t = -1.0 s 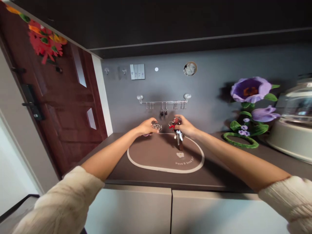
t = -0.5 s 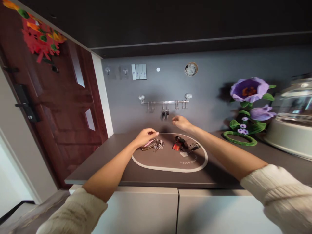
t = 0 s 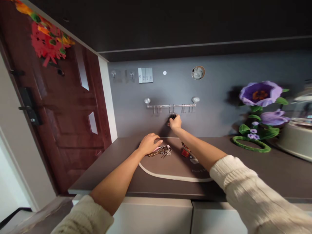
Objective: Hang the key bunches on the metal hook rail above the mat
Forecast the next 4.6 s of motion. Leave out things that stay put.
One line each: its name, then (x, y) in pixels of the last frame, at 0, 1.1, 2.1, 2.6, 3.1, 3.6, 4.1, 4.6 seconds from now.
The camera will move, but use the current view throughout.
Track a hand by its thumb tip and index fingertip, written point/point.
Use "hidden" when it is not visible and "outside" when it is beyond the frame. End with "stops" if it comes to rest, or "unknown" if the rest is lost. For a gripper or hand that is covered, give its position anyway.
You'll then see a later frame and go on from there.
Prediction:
key bunch with pink loop strap: (157, 150) (157, 150) hidden hidden hidden hidden (160, 143) (160, 141)
black-headed key on ring: (171, 117) (168, 147) stops
black-headed key on ring: (174, 116) (170, 148) stops
left hand: (162, 141)/(161, 139) (158, 137)/(156, 133) (149, 136)/(148, 154) (155, 134)/(151, 148) (157, 138)/(158, 138) (160, 146)/(160, 148) (159, 140)/(160, 140) (161, 134)/(161, 133)
right hand: (169, 118)/(171, 114) (178, 137)/(177, 136) (191, 137)/(194, 157) (189, 134)/(190, 153) unknown

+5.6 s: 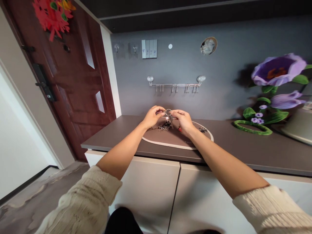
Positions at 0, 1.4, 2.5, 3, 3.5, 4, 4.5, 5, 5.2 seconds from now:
key bunch with pink loop strap: (167, 117) (164, 122) (154, 99) (153, 100) stops
key bunch with brown strap: (154, 129) (154, 129) (154, 129) (154, 129) (154, 129) hidden hidden hidden (162, 123)
left hand: (164, 113)/(165, 112) (166, 112)/(165, 113) (151, 106)/(153, 108) (152, 106)/(154, 109) (153, 107)/(155, 109) (160, 113)/(161, 114) (164, 122)/(166, 123) (162, 122)/(163, 126) (160, 118)/(161, 121)
right hand: (171, 111)/(170, 113) (168, 113)/(169, 115) (160, 90)/(159, 92) (158, 92)/(157, 93) (163, 95)/(161, 95) (167, 100)/(167, 102) (173, 118)/(172, 118) (171, 120)/(169, 120) (171, 121)/(168, 121)

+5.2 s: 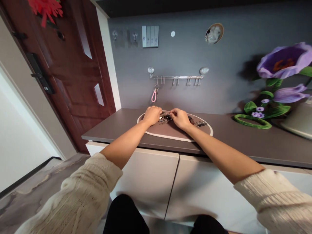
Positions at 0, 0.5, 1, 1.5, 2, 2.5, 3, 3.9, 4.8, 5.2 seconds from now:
key bunch with brown strap: (162, 116) (160, 110) (162, 109) (165, 110) (167, 110) (165, 115) (164, 114) (164, 99) (160, 93) (160, 94)
left hand: (160, 112)/(161, 114) (157, 104)/(159, 107) (159, 103)/(161, 106) (161, 105)/(163, 107) (163, 107)/(165, 110) (165, 108)/(166, 109) (164, 105)/(165, 108) (158, 102)/(160, 106) (157, 103)/(158, 107) (157, 102)/(158, 107)
right hand: (171, 114)/(169, 114) (171, 112)/(168, 112) (167, 110)/(165, 110) (169, 108)/(168, 110) (172, 105)/(171, 108) (171, 108)/(169, 110) (169, 108)/(168, 110) (170, 91)/(170, 95) (165, 84)/(163, 86) (164, 86)/(163, 89)

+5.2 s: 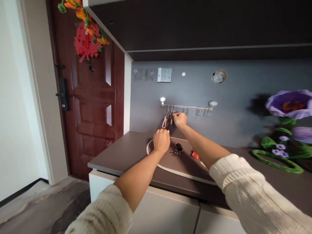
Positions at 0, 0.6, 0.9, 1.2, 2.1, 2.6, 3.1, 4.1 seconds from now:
left hand: (168, 131)/(167, 135) (171, 133)/(170, 137) (174, 138)/(173, 141) (176, 145)/(176, 146) (178, 147)/(178, 149) (178, 143)/(179, 146) (180, 141)/(181, 143) (181, 142)/(181, 144)
right hand: (174, 115)/(172, 116) (177, 122)/(175, 123) (182, 135)/(180, 136) (188, 144)/(186, 145) (186, 148)/(183, 147) (185, 148)/(183, 148) (185, 145)/(182, 144) (185, 143)/(183, 145)

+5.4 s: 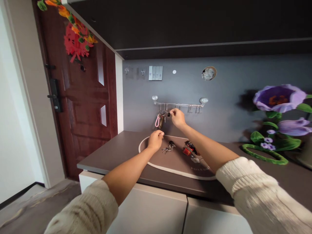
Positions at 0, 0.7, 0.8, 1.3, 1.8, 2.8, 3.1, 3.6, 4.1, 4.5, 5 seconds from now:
black-headed key on ring: (172, 144) (172, 144) (172, 144) (172, 144) (172, 144) (172, 144) (172, 144) (171, 141) (174, 143) (175, 143) (178, 132)
left hand: (162, 133)/(164, 137) (163, 133)/(165, 136) (163, 133)/(165, 137) (163, 133)/(165, 136) (164, 134)/(165, 137) (165, 140)/(167, 138) (167, 141)/(168, 141) (168, 138)/(169, 140) (173, 138)/(174, 140) (173, 138)/(175, 138) (169, 134)/(169, 138)
right hand: (171, 112)/(169, 113) (168, 109)/(166, 110) (168, 109)/(166, 110) (169, 110)/(167, 112) (170, 113)/(168, 114) (178, 143)/(175, 144) (177, 144)/(175, 145) (178, 143)/(175, 144) (177, 141)/(175, 140) (178, 140)/(176, 142) (180, 128)/(180, 130)

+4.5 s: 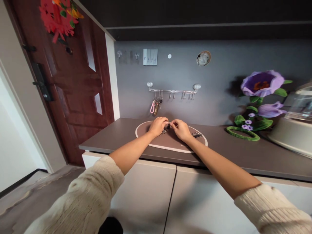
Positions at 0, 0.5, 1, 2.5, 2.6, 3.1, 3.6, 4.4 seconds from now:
black-headed key on ring: (169, 126) (172, 116) (168, 100) hidden (164, 102) stops
left hand: (167, 122)/(169, 122) (164, 119)/(164, 123) (163, 117)/(163, 122) (162, 117)/(163, 121) (162, 117)/(163, 121) (162, 119)/(163, 123) (163, 123)/(163, 125) (163, 127)/(166, 128)
right hand: (171, 124)/(170, 125) (174, 113)/(173, 115) (169, 97)/(169, 98) unknown

